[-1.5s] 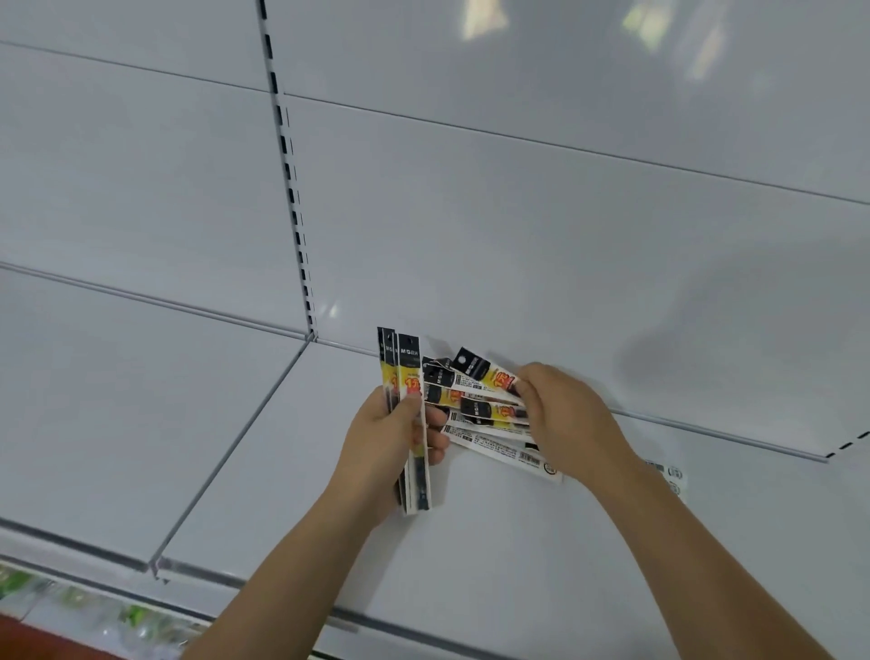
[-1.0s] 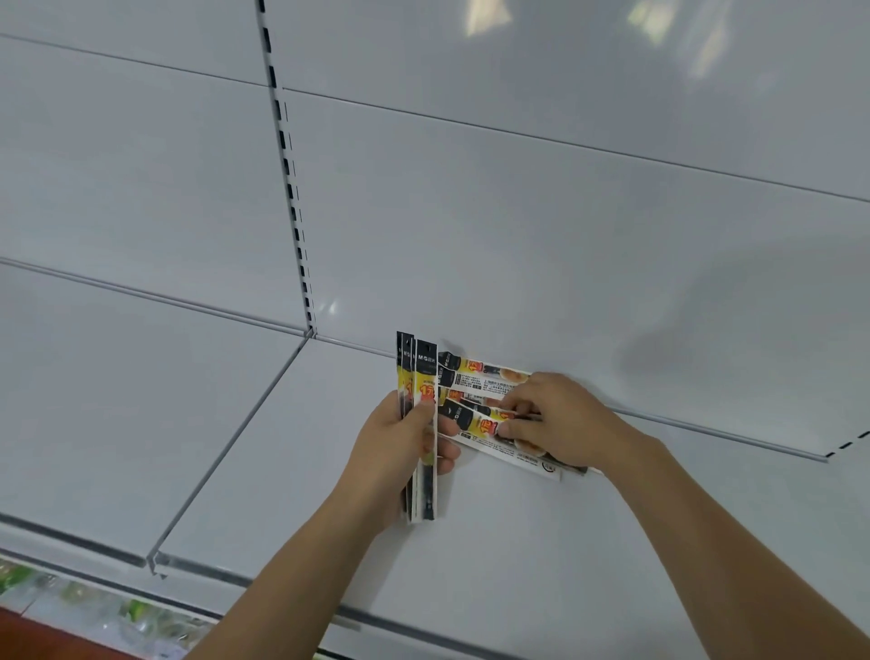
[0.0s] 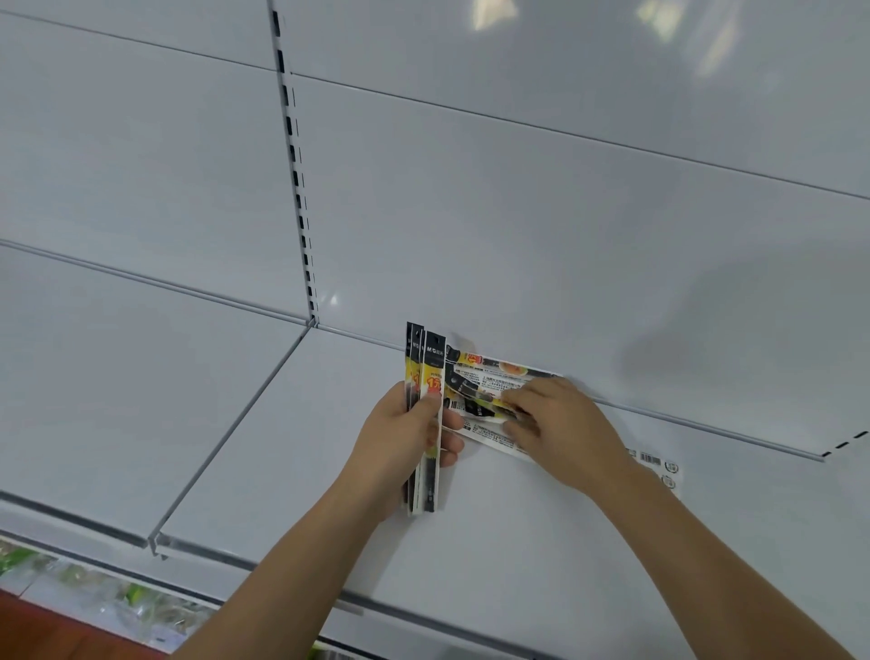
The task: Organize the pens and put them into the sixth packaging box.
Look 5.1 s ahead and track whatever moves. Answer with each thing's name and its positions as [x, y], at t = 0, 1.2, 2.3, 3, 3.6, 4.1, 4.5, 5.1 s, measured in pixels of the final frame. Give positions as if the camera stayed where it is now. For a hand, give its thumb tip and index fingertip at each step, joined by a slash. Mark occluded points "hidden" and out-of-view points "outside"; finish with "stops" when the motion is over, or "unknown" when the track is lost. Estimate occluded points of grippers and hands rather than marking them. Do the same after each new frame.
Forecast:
bunch of black and yellow pen refill packets: [424, 414] [396, 405] [539, 447] outside hidden outside outside outside
small bunch of pen refill packets: [492, 400] [501, 337] [608, 435] [345, 416] outside outside outside outside
left hand: [432, 394]/[445, 398] [413, 389]/[429, 392] [532, 439]/[518, 471] [230, 445]/[232, 494] outside outside outside outside
right hand: [506, 424]/[505, 407] [511, 359]/[523, 356] [567, 445]/[555, 457] [316, 462]/[311, 480] outside outside outside outside

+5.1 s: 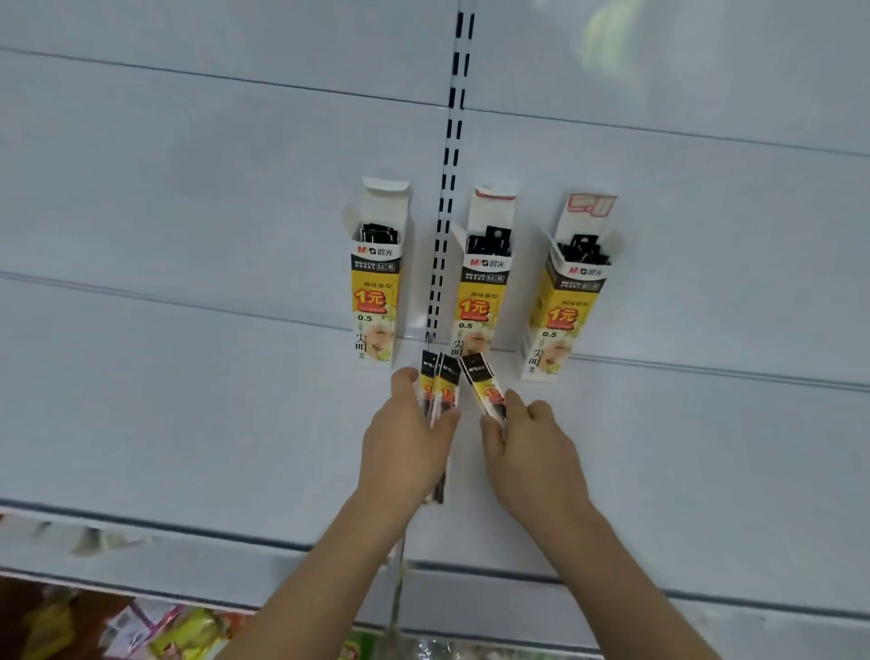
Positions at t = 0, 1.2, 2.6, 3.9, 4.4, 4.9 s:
bunch of black and yellow pen refill packets: [438, 406] [433, 442] stops
small bunch of pen refill packets: [488, 393] [512, 418] [541, 125] [491, 127] [419, 274] hidden
open yellow pen refill box: [375, 293] [382, 301] [387, 352] [399, 344] [401, 343] [403, 337]
left hand: [448, 404]/[417, 371] [394, 301]/[376, 264] [411, 343]/[400, 264] [421, 343]/[414, 265] [422, 340]/[413, 261] [423, 331]/[410, 256]
right hand: [491, 416]/[503, 400] [509, 410]/[521, 421] [515, 150]/[510, 135] [483, 142]/[474, 125] [443, 246]/[434, 220] [484, 375]/[491, 370]

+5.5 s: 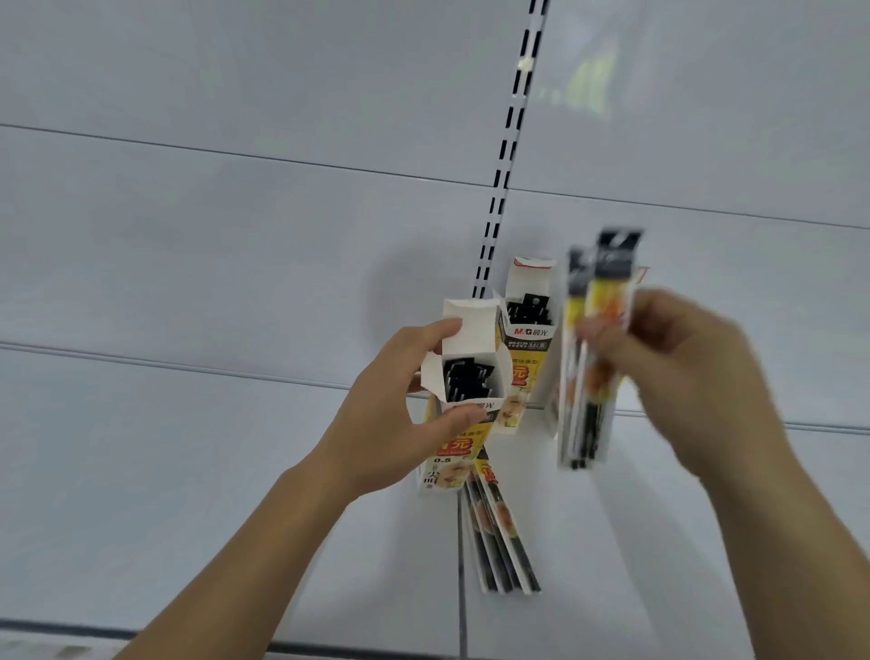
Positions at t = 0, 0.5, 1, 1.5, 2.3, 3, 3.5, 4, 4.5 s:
open yellow pen refill box: [459, 415] [452, 409] [440, 407] [440, 400] [442, 397] [444, 394] [439, 398] [433, 402] [434, 404]
pair of pen refill packets: [595, 351] [518, 273] [464, 311] [463, 340] [448, 353] hidden hidden hidden hidden
pair of pen refill packets: hidden hidden hidden hidden hidden hidden [512, 499] [539, 381] [500, 253]
left hand: [479, 412]/[459, 328] [471, 426]/[458, 338] [460, 413]/[446, 330] [460, 403]/[443, 321] [458, 392]/[449, 326] [454, 387]/[437, 320] [452, 390]/[428, 318] [447, 393]/[423, 315] [454, 396]/[427, 319]
right hand: [585, 320]/[584, 328] [518, 275]/[526, 263] [463, 321]/[455, 311] [483, 329]/[469, 300] [485, 354]/[455, 332] [488, 448]/[499, 444] [487, 478]/[515, 487] [525, 358]/[534, 372] [484, 247]/[501, 267]

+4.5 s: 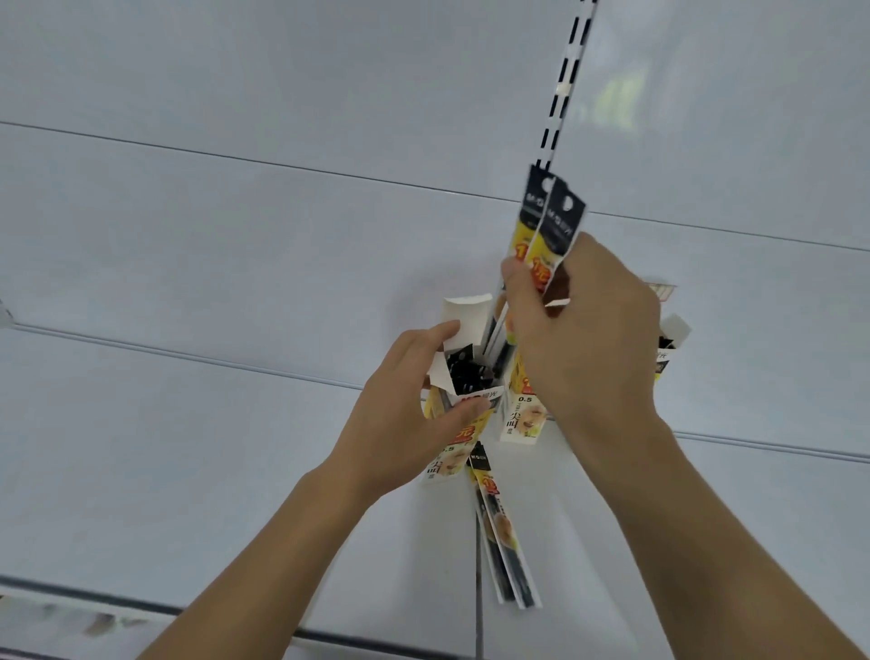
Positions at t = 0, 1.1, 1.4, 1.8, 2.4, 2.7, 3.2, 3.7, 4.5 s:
bunch of black and yellow pen refill packets: [503, 528] [503, 528] [503, 528] [503, 528] [500, 528] [546, 404] [528, 254] [479, 285] [483, 297]
pair of pen refill packets: [533, 265] [484, 352] [466, 356] hidden hidden hidden hidden hidden hidden
left hand: [479, 401]/[456, 326] [476, 389]/[451, 318] [476, 388]/[450, 319] [472, 386]/[448, 318] [462, 390]/[438, 318] [462, 390]/[437, 318] [470, 391]/[443, 320] stops
right hand: [518, 260]/[532, 279] [483, 327]/[484, 315] [484, 340]/[475, 347] [546, 338]/[527, 322] [481, 492]/[502, 488] [545, 369]/[538, 369] [539, 207]/[545, 223] [487, 249]/[496, 282] [487, 277]/[506, 286]

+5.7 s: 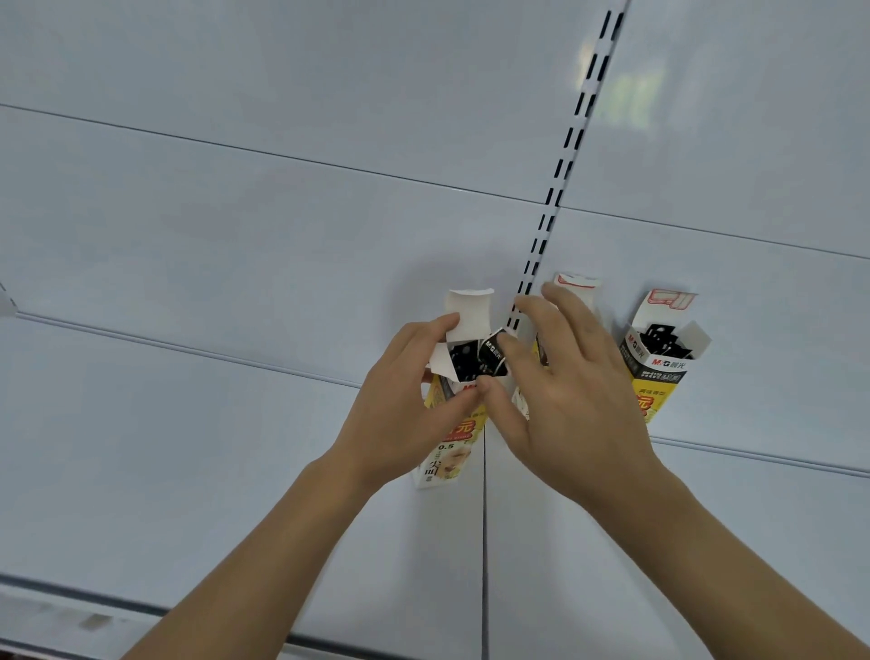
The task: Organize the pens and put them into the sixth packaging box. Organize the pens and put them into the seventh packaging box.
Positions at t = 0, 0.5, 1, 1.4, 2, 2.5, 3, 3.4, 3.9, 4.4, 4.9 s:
bunch of black and yellow pen refill packets: [492, 352] [478, 363] hidden hidden hidden hidden hidden hidden hidden hidden hidden
left hand: [476, 386]/[457, 320] [471, 387]/[457, 320] [473, 388]/[461, 320] [470, 386]/[463, 321] [475, 383]/[474, 318] [484, 377]/[475, 310] [515, 412]/[505, 346] [691, 530]/[655, 426] outside outside outside
right hand: [494, 371]/[515, 344] [478, 376]/[494, 356] [483, 378]/[500, 368] [478, 374]/[499, 362] [481, 375]/[504, 344] [505, 389]/[542, 327] [539, 433]/[573, 371] [703, 567]/[730, 494] outside outside outside

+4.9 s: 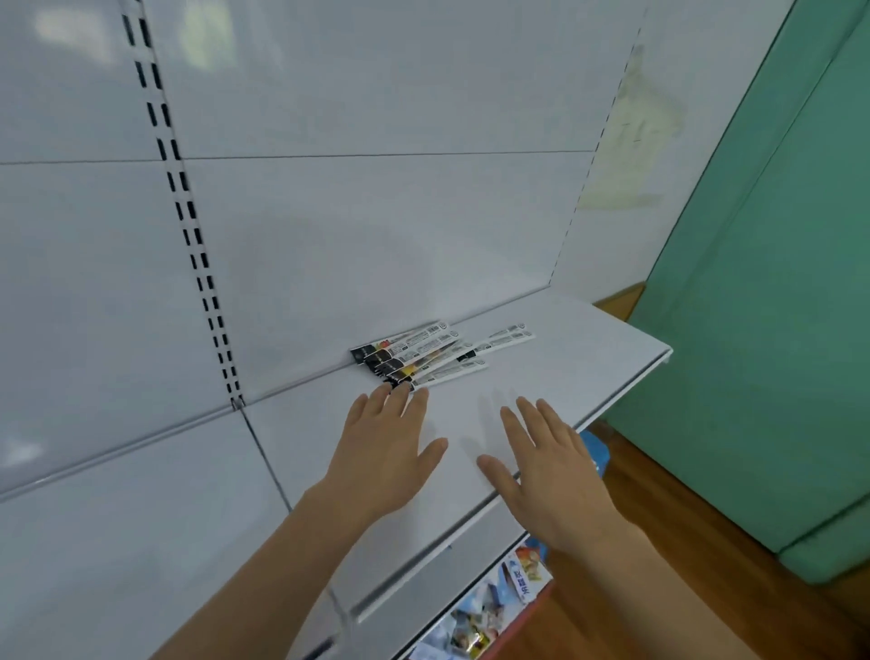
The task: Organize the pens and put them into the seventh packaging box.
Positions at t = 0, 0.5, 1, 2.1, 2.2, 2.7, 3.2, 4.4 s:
few white-backed pen refill packets: [446, 376] [446, 376] [468, 381] [492, 333] [489, 353] [499, 345] [492, 336] [437, 380]
left hand: [442, 437]/[422, 384] [441, 404]/[423, 400] [426, 379]/[414, 384] [434, 383]/[436, 379] [436, 379]/[437, 382] [439, 390]/[438, 386] [437, 392]/[436, 390] [410, 415]/[418, 403]
right hand: [483, 455]/[505, 403] [471, 396]/[457, 377] [496, 378]/[483, 378] [511, 339]/[502, 338] [505, 354]/[494, 352] [508, 342]/[507, 341] [502, 339]/[501, 336] [447, 384]/[425, 373]

